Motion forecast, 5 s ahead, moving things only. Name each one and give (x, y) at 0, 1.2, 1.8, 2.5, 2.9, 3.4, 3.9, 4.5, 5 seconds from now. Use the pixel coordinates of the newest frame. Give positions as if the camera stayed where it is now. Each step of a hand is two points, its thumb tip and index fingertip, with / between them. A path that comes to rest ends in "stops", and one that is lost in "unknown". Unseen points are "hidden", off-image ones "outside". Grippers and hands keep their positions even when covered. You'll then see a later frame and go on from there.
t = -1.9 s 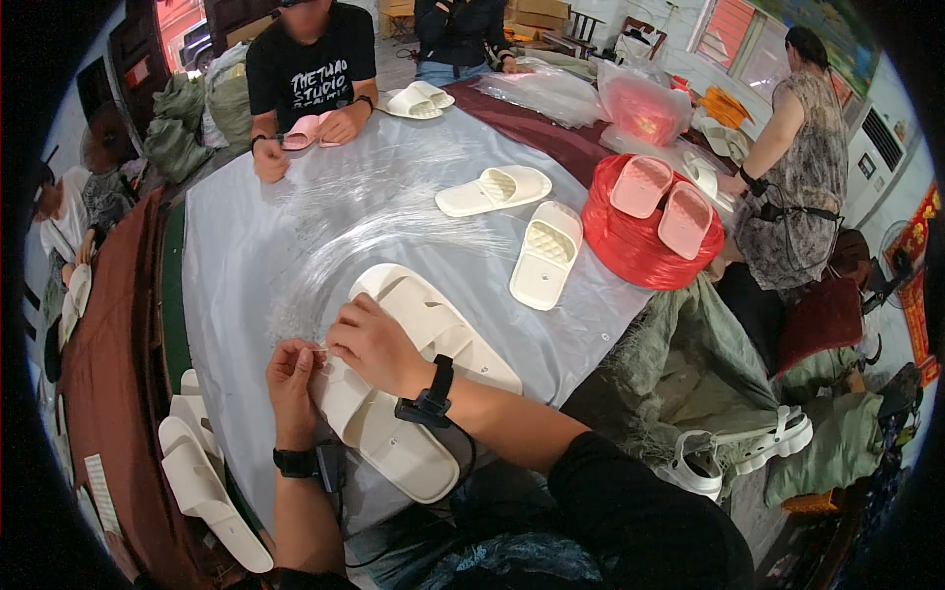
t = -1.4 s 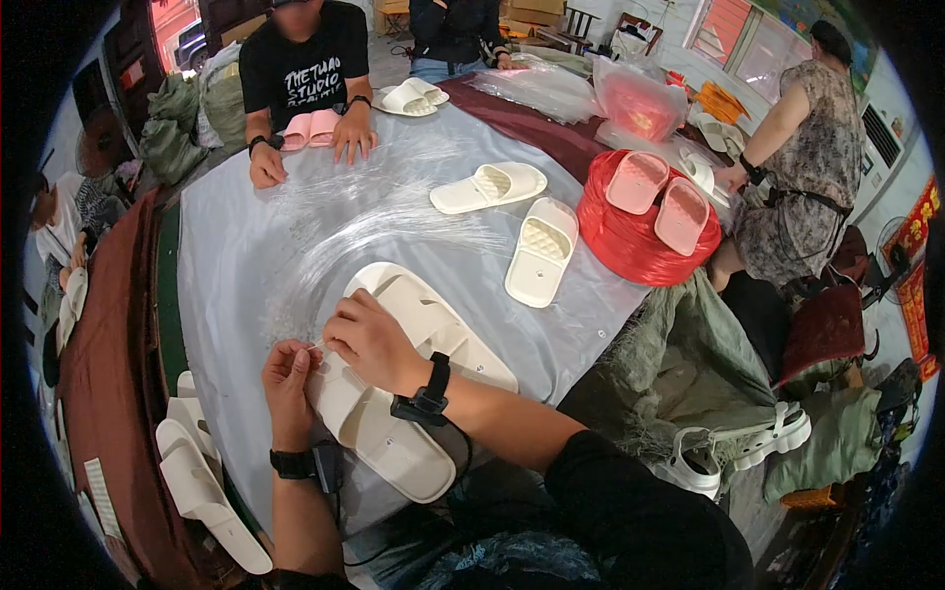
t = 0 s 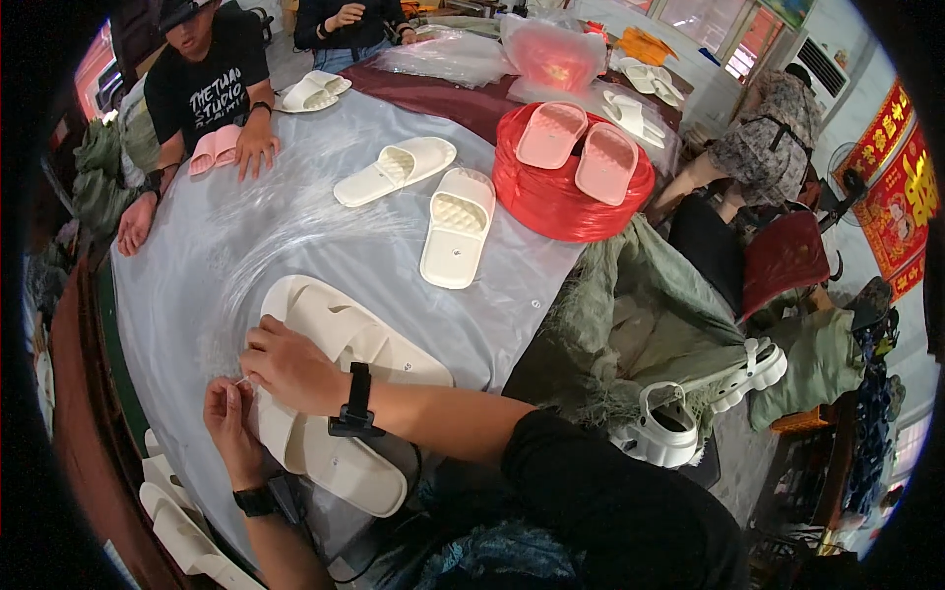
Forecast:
left hand: (230, 389)/(232, 386) (232, 386)/(236, 387) (232, 385)/(236, 386) (232, 388)/(234, 387) (233, 387)/(235, 386) (233, 386)/(236, 387) (240, 382)/(244, 383) (207, 380)/(210, 376) unknown
right hand: (256, 378)/(259, 373) (258, 382)/(259, 378) (258, 378)/(258, 375) (258, 380)/(257, 374) (258, 384)/(259, 379) (259, 387)/(257, 379) (266, 371)/(266, 368) (277, 329)/(263, 319) (365, 432)/(325, 419)

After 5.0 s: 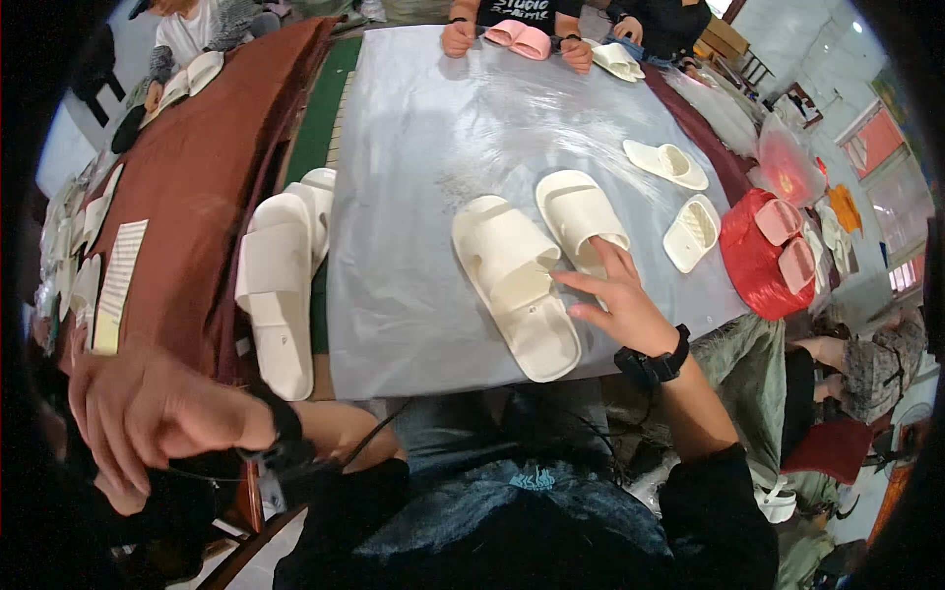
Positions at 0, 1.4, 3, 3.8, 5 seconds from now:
large cream slide sandal: (515, 288) (578, 249) (664, 212) (529, 298) (529, 298)
large cream slide sandal: (591, 240) (637, 230) (731, 249) (611, 281) (615, 286)
thin clear plastic tie: (192, 475) hidden hidden hidden (540, 402)
left hand: (86, 441)/(89, 429) (365, 320)/(378, 314) (395, 313)/(404, 312) (397, 314)/(403, 310) (537, 389)/(539, 391)
right hand: (577, 308)/(563, 275) (596, 250)/(605, 226) (703, 192)/(691, 175) (615, 306)/(607, 282) (618, 366)/(645, 319)

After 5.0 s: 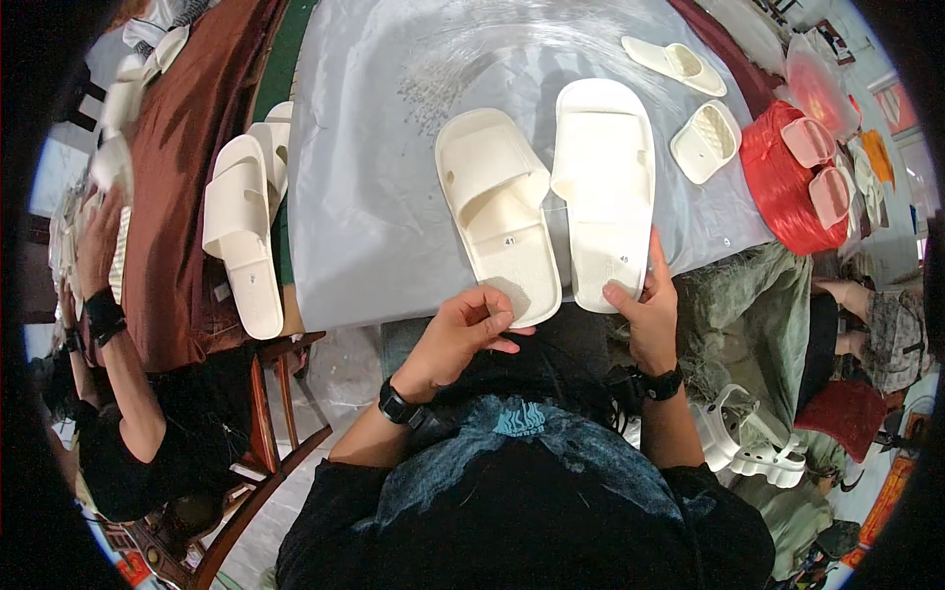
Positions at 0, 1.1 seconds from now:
right hand: (609, 287)/(646, 232) (651, 247)/(645, 253)

